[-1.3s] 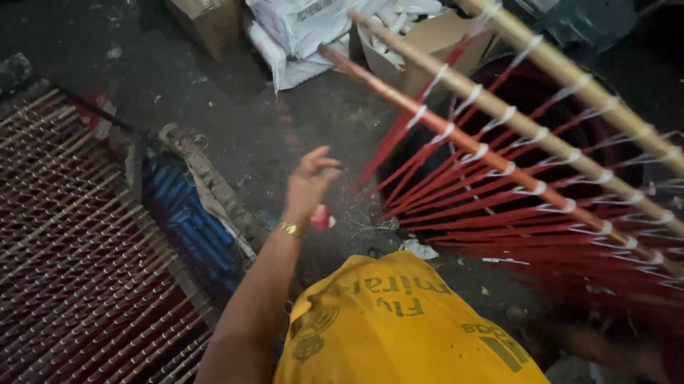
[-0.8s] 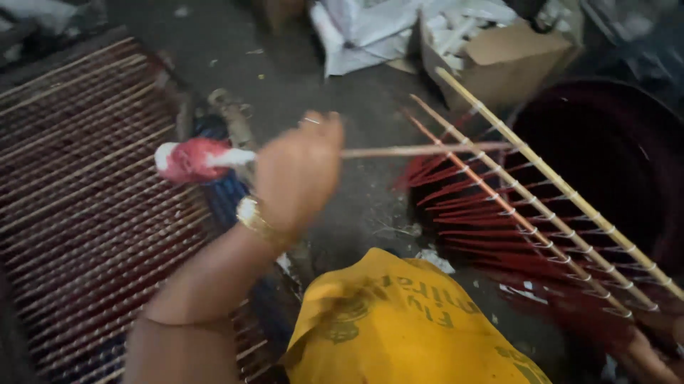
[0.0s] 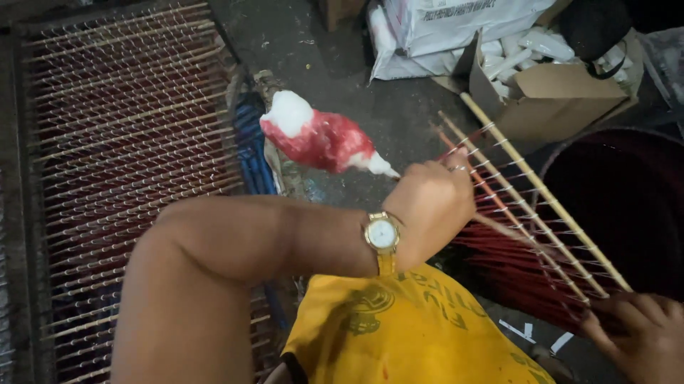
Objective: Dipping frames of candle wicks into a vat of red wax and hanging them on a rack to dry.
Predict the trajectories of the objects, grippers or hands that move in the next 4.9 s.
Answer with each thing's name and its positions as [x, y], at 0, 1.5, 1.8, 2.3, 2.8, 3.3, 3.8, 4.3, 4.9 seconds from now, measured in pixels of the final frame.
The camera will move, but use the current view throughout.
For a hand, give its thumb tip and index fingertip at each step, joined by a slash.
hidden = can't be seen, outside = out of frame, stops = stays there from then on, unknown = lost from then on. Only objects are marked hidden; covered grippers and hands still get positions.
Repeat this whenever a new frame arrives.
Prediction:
bunch of three rods with red candle wicks: [518, 219] [513, 238] [513, 236] [524, 218] [534, 208] [620, 224] outside [629, 197] [605, 210]
stick with red and white wax lump: [419, 187] [477, 148] [479, 159] [384, 94] [436, 70] [433, 65] [393, 153] [392, 197] [427, 184]
left hand: [444, 175]/[467, 152] [447, 134]/[452, 138] [450, 137]/[447, 146] [423, 90]/[423, 94] [469, 78]/[478, 81] [464, 66]/[465, 75] [414, 161]/[413, 168] [407, 204]/[404, 209] [444, 190]/[438, 199]
right hand: [590, 307]/[594, 306] [565, 321]/[578, 320] [567, 320]/[578, 320] [572, 314]/[581, 310] [573, 324]/[595, 333] [655, 344]/[675, 337] outside [620, 267]/[627, 271] [600, 267]/[606, 269]

